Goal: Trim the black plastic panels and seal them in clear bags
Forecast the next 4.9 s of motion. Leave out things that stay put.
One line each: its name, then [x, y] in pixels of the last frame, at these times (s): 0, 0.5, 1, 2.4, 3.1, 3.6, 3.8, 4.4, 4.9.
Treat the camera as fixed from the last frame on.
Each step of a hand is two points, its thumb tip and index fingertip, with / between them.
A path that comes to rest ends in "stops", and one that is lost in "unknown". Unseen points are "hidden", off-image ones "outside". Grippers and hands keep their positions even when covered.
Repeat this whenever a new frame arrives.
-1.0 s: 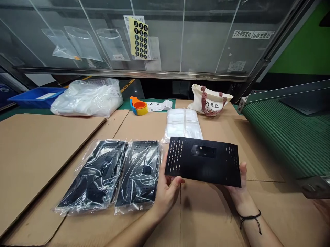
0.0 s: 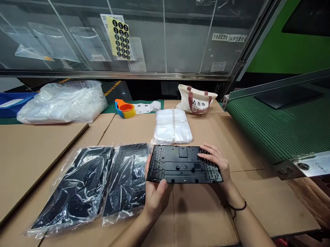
black plastic panel: [185, 164] [185, 162] [188, 161] [210, 137] [212, 137] [210, 138] [209, 137] [192, 143] [187, 145]
right hand: [206, 157]/[198, 155] [212, 158]/[209, 150] [213, 159]/[217, 147] [212, 148]/[210, 146] [215, 147]/[211, 143] [213, 148]/[209, 144] [210, 149]/[206, 145] [196, 157]/[194, 159] [191, 162]/[194, 170]

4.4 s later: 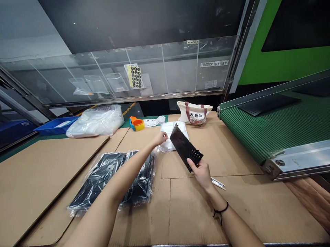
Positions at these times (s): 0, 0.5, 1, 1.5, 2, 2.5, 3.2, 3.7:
black plastic panel: [185, 147] [181, 149] [193, 142] [187, 162] [186, 168] [184, 169] [172, 171] [190, 162]
clear plastic bag: [170, 136] [172, 136] [171, 135] [171, 133] [171, 137] [172, 140] [166, 160] [189, 162]
right hand: [188, 158]/[188, 162] [184, 162]/[188, 171] [193, 156]/[192, 156] [198, 170]/[196, 166] [191, 180]/[192, 177] [185, 184]/[187, 182] [181, 189]/[183, 184] [188, 186]/[187, 196]

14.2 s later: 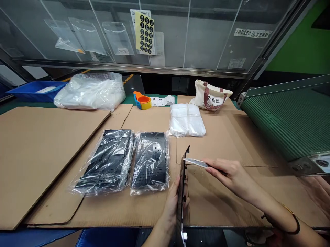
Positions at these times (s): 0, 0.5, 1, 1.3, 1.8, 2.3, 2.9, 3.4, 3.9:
black plastic panel: [183, 196] [181, 193] [180, 190] [179, 191] [188, 193] [189, 162] [207, 163] [207, 158] [207, 159]
silver utility knife: [202, 164] [201, 158] [199, 162] [199, 157] [223, 158] [229, 182] hidden hidden hidden
left hand: [182, 174]/[186, 180] [180, 175]/[186, 179] [181, 174]/[186, 178] [179, 175]/[187, 179] [183, 175]/[187, 177] [190, 175]/[195, 176] [175, 165]/[180, 163] [173, 162]/[178, 154] [175, 162]/[174, 153]
right hand: [208, 168]/[198, 163] [207, 161]/[198, 156] [206, 165]/[197, 160] [206, 161]/[198, 155] [221, 162]/[217, 156] [235, 159]/[219, 158] [239, 157]/[227, 158] [239, 157]/[229, 159] [247, 161]/[223, 156]

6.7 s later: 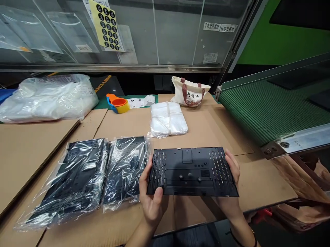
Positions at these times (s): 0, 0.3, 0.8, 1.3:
left hand: [159, 187]/[148, 164] [163, 190]/[143, 167] [171, 191]/[145, 166] [173, 193]/[146, 165]

